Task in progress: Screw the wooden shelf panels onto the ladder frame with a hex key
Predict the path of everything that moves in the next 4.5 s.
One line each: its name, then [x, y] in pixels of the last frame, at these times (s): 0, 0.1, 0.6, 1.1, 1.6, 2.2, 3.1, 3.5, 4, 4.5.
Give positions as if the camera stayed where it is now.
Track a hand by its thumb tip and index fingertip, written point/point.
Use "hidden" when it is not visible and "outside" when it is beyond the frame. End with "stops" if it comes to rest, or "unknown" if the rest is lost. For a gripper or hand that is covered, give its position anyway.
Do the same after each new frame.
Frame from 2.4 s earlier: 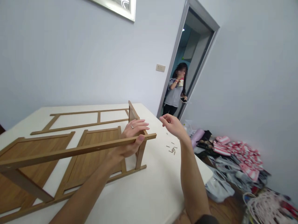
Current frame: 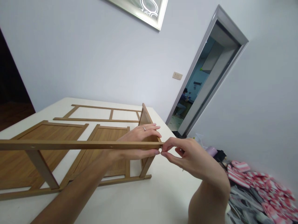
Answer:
wooden ladder frame: [84, 145] [84, 146] [84, 145] [85, 145] [87, 145] [90, 145] stops
left hand: [158, 151]/[160, 138] [158, 151]/[162, 138] [158, 152]/[161, 138] [158, 152]/[162, 139] [159, 150]/[161, 140] [159, 150]/[161, 142] [162, 150]/[163, 148] stops
right hand: [163, 152]/[164, 155] [164, 152]/[165, 155] [162, 150]/[162, 150] [162, 149]/[163, 147] [160, 147]/[162, 145] [160, 147]/[163, 144] [161, 148]/[162, 147] [179, 135]/[171, 134] [170, 127]/[169, 126] [172, 122]/[170, 143]

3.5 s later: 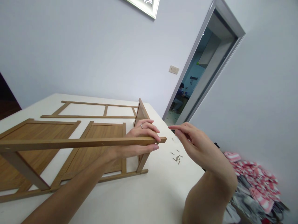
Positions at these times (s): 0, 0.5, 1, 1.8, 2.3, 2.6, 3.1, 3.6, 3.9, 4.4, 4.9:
wooden ladder frame: [82, 143] [80, 143] [80, 143] [81, 143] [78, 143] [76, 143] [71, 143] [68, 142] [75, 142] [86, 142] [87, 142]
silver hex key: hidden hidden hidden [175, 122] [177, 117] [183, 136] [169, 152] [170, 151] [162, 146] [172, 146] [167, 146]
right hand: [175, 130]/[167, 129] [166, 121]/[165, 120] [168, 115]/[166, 137] [176, 126]/[175, 111] [179, 122]/[174, 123] [182, 140]/[178, 141] [166, 156]/[162, 153] [169, 148]/[171, 147] [162, 148]/[161, 147] [169, 147]/[167, 146] [162, 148]/[165, 148]

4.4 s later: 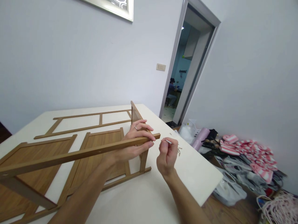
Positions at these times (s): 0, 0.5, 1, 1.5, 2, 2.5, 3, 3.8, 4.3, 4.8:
silver hex key: [167, 141] [161, 142] [157, 145] [156, 144] [155, 145] stops
right hand: [164, 142]/[162, 142] [158, 144]/[159, 144] [157, 148]/[157, 148] [156, 147]/[156, 147] [154, 148]/[155, 148] [154, 148]/[154, 149] [154, 149]/[154, 149] [155, 148]/[154, 148] [152, 149]/[151, 149] [154, 149]/[152, 148]

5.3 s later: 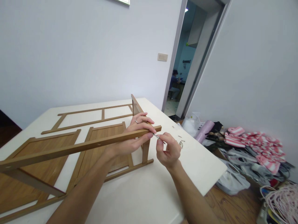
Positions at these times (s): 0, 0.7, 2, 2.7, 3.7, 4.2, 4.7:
wooden ladder frame: [84, 146] [83, 146] [82, 147] [82, 147] [79, 147] [70, 149] [74, 148]
silver hex key: [157, 136] [155, 138] [156, 137] [153, 143] [148, 140] [159, 130] [156, 136]
left hand: [151, 133]/[154, 135] [152, 134]/[155, 135] [151, 133]/[155, 134] [149, 133]/[153, 128] [142, 128]/[151, 128] stops
right hand: [159, 138]/[155, 138] [155, 141]/[153, 140] [158, 140]/[155, 136] [155, 144]/[155, 139] [150, 139]/[152, 139] [157, 132]/[161, 128] [158, 136]/[161, 135]

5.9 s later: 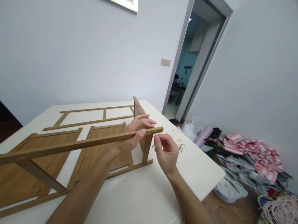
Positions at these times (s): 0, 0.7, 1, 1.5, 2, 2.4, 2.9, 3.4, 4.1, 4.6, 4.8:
wooden ladder frame: [85, 144] [84, 144] [84, 143] [83, 144] [85, 143] [84, 144] [86, 143] [86, 143] [85, 144] [78, 145] [78, 145]
silver hex key: [156, 140] [157, 139] [156, 136] [152, 143] [155, 137] [151, 143] [151, 143] [151, 144] [149, 142] [149, 141] [149, 139]
right hand: [156, 137]/[155, 140] [157, 142]/[157, 136] [157, 142]/[154, 138] [155, 142]/[154, 138] [150, 147]/[153, 136] [145, 146]/[153, 136] [156, 143]/[154, 136] [152, 144]/[155, 136] [152, 141]/[153, 137] [151, 140]/[153, 136] [151, 138]/[152, 136]

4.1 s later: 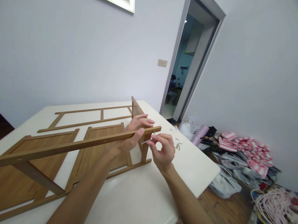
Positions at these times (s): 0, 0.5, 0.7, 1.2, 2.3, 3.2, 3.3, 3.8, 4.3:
wooden ladder frame: [84, 144] [77, 145] [77, 146] [78, 145] [86, 143] [85, 143] [86, 143] [84, 144] [71, 146]
silver hex key: [148, 141] [148, 140] [148, 137] [159, 128] [155, 135] [154, 137] [153, 138] [148, 140] hidden
right hand: [150, 139]/[152, 136] [149, 139]/[151, 135] [150, 137]/[150, 135] [157, 132]/[161, 122] [158, 135]/[161, 139] [149, 144]/[150, 139] [147, 145]/[149, 139] [142, 143]/[148, 139] [152, 128]/[153, 131]

